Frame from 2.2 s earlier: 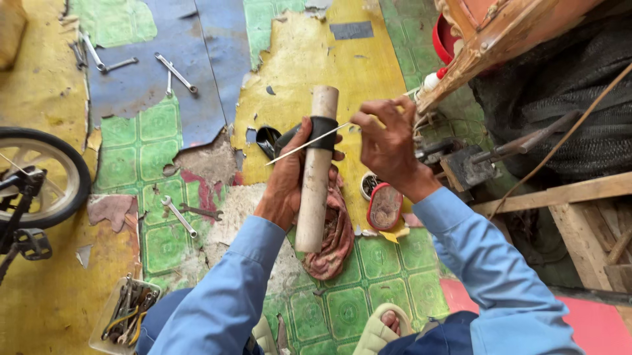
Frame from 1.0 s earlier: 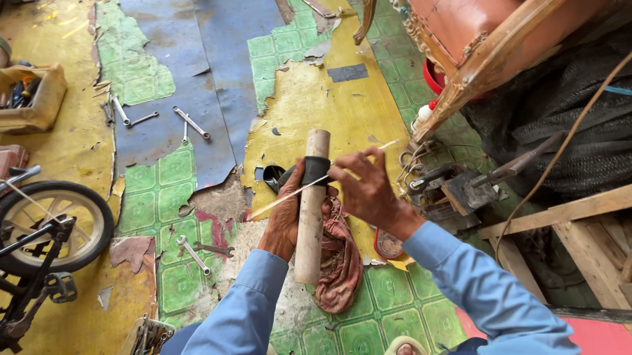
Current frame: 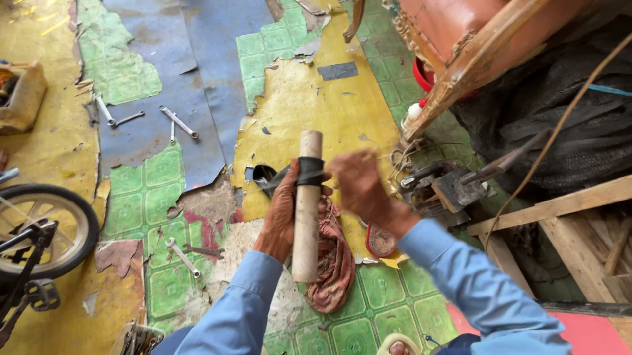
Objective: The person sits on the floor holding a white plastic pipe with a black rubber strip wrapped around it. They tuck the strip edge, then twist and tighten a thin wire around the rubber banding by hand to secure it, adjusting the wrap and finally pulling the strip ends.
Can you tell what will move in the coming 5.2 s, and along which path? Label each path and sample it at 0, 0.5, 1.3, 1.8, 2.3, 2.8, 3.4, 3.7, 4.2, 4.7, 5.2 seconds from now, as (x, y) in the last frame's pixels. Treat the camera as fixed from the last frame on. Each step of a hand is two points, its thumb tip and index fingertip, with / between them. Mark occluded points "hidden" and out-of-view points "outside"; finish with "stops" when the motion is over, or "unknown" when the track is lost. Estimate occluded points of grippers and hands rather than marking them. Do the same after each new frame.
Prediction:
white plastic pipe: (307, 207) (307, 202) (315, 222) (313, 225) (314, 225) (311, 228) (318, 226) (319, 226) stops
black rubber inner tube: (280, 177) (281, 176) (285, 192) (281, 194) (282, 194) (279, 197) (283, 195) stops
thin white hacksaw blade: (331, 173) (378, 146) (390, 183) (396, 202) (388, 207) (398, 227) (416, 285) (413, 282) (421, 261) (410, 254) (410, 254)
red-rimmed oval lid: (381, 239) (381, 239) (379, 234) (381, 212) (374, 217) (386, 228) (408, 266) (401, 271) (405, 275) stops
white oval container of small parts: (373, 213) (373, 213) (373, 213) (373, 213) (373, 220) (386, 232) (407, 268) (401, 274) (404, 278) stops
left hand: (289, 161)/(318, 168) (291, 157)/(318, 166) (302, 178)/(335, 193) (297, 181)/(332, 194) (298, 182)/(333, 195) (297, 185)/(332, 199) (305, 183)/(339, 199) stops
right hand: (333, 177)/(327, 169) (396, 166)/(394, 162) (377, 230)/(389, 224) (384, 199)/(377, 190) (365, 244)/(368, 188) (378, 248)/(389, 208) (388, 285)/(422, 249) (388, 293)/(411, 251) (387, 274)/(412, 244) (468, 201)/(473, 199) (413, 219)/(419, 218)

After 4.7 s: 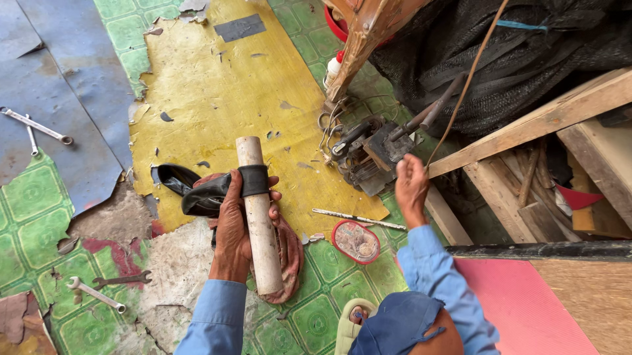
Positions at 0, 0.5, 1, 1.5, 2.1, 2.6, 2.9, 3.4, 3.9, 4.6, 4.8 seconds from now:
white plastic pipe: (259, 215) (261, 218) (263, 220) (263, 223) (256, 221) (250, 220) (249, 220) (207, 209) (145, 215) (52, 247) (80, 242)
black rubber inner tube: (206, 193) (207, 195) (207, 197) (206, 197) (202, 197) (198, 198) (196, 198) (180, 178) (89, 201) outside (25, 254)
metal screw press with electric iron and cord: (379, 151) (379, 151) (379, 151) (376, 152) (370, 153) (337, 164) (312, 171) (298, 173) (212, 199) stops
left hand: (232, 172)/(275, 179) (234, 174)/(277, 180) (236, 177)/(279, 183) (235, 179)/(279, 186) (228, 180)/(271, 185) (218, 179)/(264, 183) (214, 179)/(259, 182) (159, 172)/(214, 167) (92, 191)/(169, 191) outside/(90, 223) (12, 260)/(115, 216)
right hand: (400, 153)/(404, 149) (352, 180)/(359, 177) (363, 153)/(365, 162) (394, 141)/(384, 143) (386, 142)/(381, 143) (352, 158)/(350, 157) (328, 166)/(327, 163) (331, 187)/(349, 188) (261, 168)/(251, 163) (275, 166)/(289, 157) (287, 164)/(292, 165)

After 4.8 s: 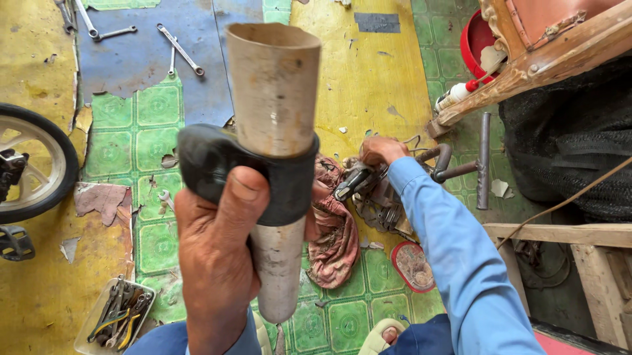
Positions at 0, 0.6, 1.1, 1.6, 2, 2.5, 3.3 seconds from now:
white plastic pipe: (276, 177) (298, 180) (291, 181) (321, 194) (323, 224) (334, 238) (327, 246)
black rubber inner tube: (237, 170) (257, 166) (261, 152) (298, 146) (298, 177) (302, 185) (299, 189)
metal screw press with electric iron and cord: (387, 189) (387, 189) (387, 189) (408, 187) (404, 188) (395, 181) (395, 181)
left hand: (247, 174)/(293, 164) (279, 167)/(313, 165) (258, 146)/(306, 146) (299, 140)/(345, 152) (305, 176)/(345, 190) (316, 193)/(352, 207) (327, 202)/(351, 219)
right hand: (367, 164)/(370, 167) (385, 65)/(386, 65) (329, 179)/(336, 158) (338, 193)/(348, 193) (352, 195)/(353, 186) (359, 208)/(353, 195) (354, 215)/(355, 211)

